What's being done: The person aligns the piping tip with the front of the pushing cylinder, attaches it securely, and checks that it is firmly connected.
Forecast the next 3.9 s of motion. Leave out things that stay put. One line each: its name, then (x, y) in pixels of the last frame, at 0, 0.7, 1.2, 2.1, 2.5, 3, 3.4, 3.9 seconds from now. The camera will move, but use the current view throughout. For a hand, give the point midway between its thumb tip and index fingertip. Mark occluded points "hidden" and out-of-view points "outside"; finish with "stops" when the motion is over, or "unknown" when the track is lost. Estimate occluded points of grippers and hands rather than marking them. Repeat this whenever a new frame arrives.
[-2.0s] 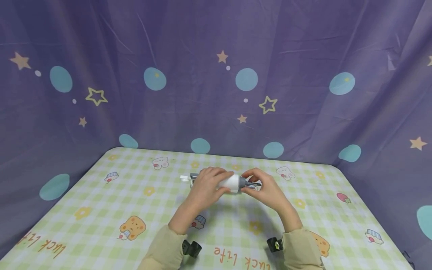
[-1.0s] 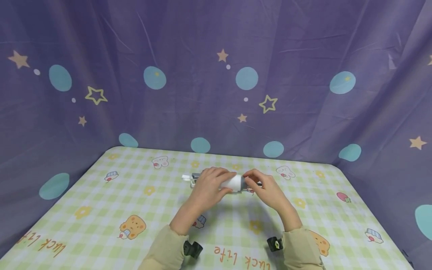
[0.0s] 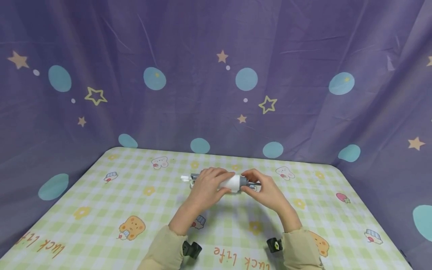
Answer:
white piping cylinder with grey plunger end: (217, 181) (218, 182) (217, 181) (216, 184) (219, 192) (219, 197) (219, 201) (218, 203)
grey piping tip: (246, 183) (246, 184) (246, 184) (246, 185) (246, 194) (245, 199) (246, 203) (244, 204)
left hand: (228, 182) (229, 183) (228, 183) (228, 185) (231, 193) (231, 198) (231, 202) (230, 203)
right hand: (236, 183) (236, 180) (235, 184) (235, 185) (237, 194) (237, 199) (237, 202) (236, 203)

